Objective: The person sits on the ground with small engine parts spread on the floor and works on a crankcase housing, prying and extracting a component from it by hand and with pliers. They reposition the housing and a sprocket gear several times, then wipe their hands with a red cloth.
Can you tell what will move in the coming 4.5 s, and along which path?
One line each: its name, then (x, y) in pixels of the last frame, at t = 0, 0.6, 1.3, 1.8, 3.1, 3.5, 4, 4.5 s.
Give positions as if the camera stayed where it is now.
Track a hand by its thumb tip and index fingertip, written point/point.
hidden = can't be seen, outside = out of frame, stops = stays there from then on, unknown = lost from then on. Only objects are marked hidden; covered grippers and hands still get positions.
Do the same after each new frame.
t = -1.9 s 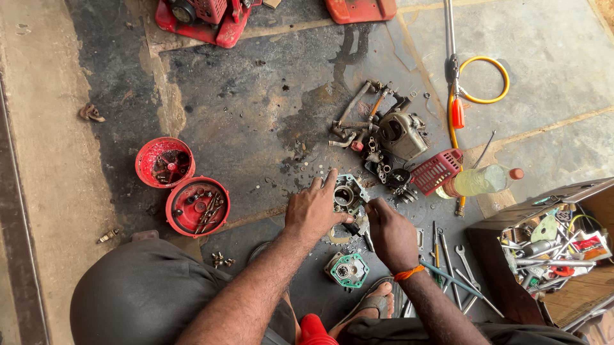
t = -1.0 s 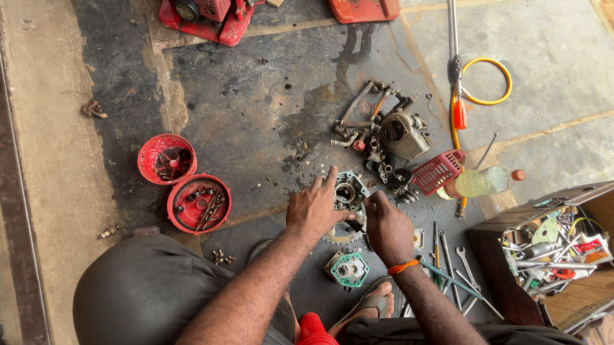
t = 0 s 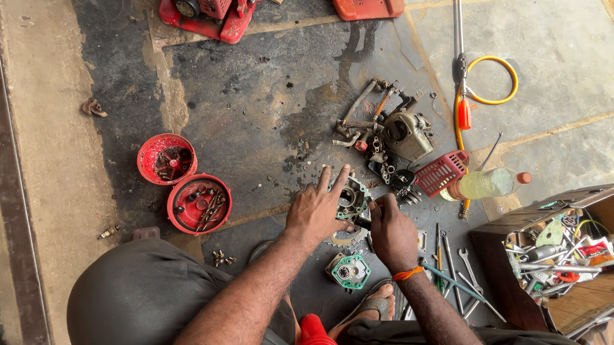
right hand: (371, 205)/(380, 207) (369, 206)/(377, 213) (370, 206)/(378, 211) (369, 206)/(378, 212) (374, 216)/(371, 208) (373, 217)/(372, 212) stops

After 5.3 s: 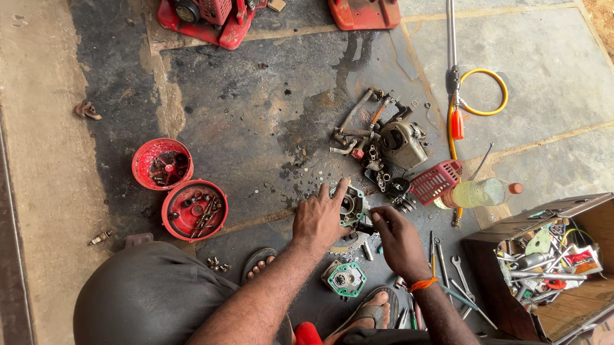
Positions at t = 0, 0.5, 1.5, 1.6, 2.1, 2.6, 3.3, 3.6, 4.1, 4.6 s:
right hand: (377, 216)/(375, 214) (367, 217)/(373, 217) (365, 217)/(372, 219) (365, 221)/(371, 224) (368, 217)/(374, 219) (363, 218)/(372, 220) stops

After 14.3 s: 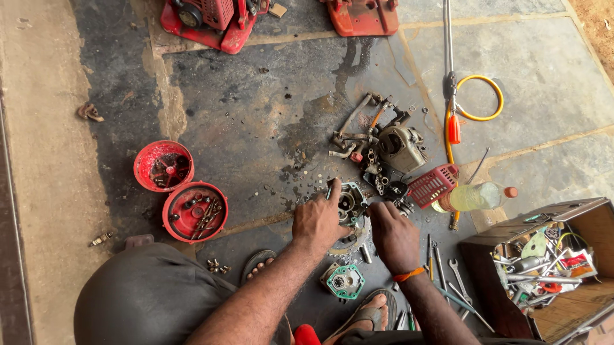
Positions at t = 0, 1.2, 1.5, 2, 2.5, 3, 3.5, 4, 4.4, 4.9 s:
thin green hand tool: hidden (380, 249) (387, 256) (405, 240) hidden hidden hidden hidden hidden hidden
teal-handled scraper knife: hidden hidden hidden (386, 248) (388, 251) (360, 234) stops
left hand: (352, 235)/(333, 178) (352, 231)/(329, 177) (348, 232)/(324, 179) (344, 228)/(321, 175) (345, 239)/(319, 183) (346, 247)/(330, 179) (358, 248)/(326, 185) stops
right hand: (369, 217)/(373, 215) (380, 229)/(376, 231) (386, 236)/(382, 239) (395, 235)/(399, 238) (397, 231)/(390, 230) (367, 224)/(369, 225) (369, 220)/(371, 220) (367, 221)/(372, 224) stops

